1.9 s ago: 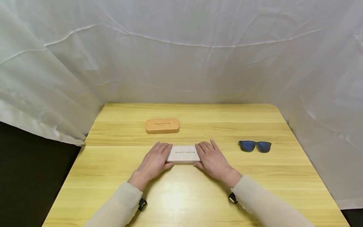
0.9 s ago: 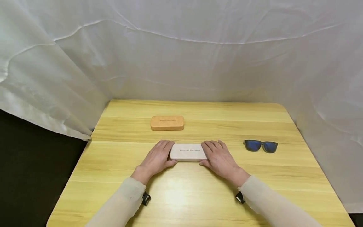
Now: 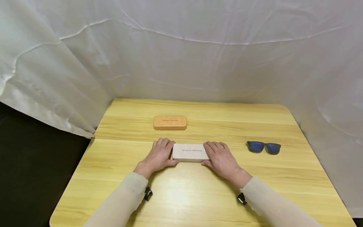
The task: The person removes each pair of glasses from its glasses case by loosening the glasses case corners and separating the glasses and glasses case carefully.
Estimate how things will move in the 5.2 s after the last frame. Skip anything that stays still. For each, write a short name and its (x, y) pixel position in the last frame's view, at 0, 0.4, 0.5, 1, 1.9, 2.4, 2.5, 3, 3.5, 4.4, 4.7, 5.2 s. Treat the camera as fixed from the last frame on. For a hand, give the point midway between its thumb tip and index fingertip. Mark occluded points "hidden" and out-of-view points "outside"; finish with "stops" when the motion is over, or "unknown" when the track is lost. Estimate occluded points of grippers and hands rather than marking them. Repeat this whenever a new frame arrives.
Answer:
right hand: (204, 153) (204, 153) (204, 153) (204, 152) (204, 152) (204, 152) (204, 152) (205, 150) (205, 149) (206, 138) stops

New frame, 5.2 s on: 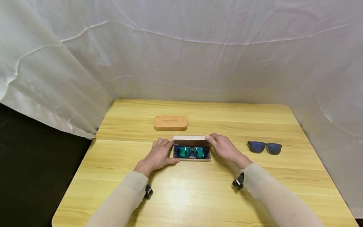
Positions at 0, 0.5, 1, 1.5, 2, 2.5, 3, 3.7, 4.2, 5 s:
right hand: (207, 137) (207, 136) (207, 137) (207, 136) (208, 136) (212, 134) (200, 151) (195, 150) stops

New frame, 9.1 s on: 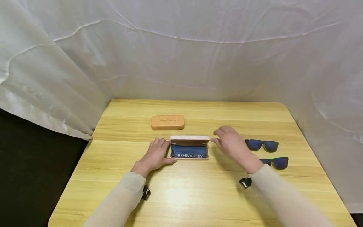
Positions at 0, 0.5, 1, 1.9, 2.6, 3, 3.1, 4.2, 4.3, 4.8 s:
right hand: (215, 138) (203, 139) (202, 141) (201, 143) (201, 150) (201, 152) (202, 153) (203, 155) stops

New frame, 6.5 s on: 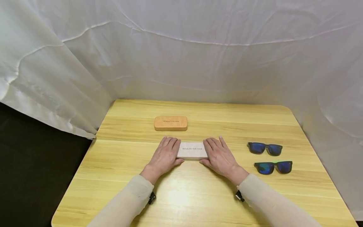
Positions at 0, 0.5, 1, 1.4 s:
white glasses case: (192, 151) (192, 150) (196, 147) (205, 135)
left hand: (183, 150) (183, 150) (186, 146) (196, 134)
right hand: (203, 150) (203, 151) (206, 147) (215, 136)

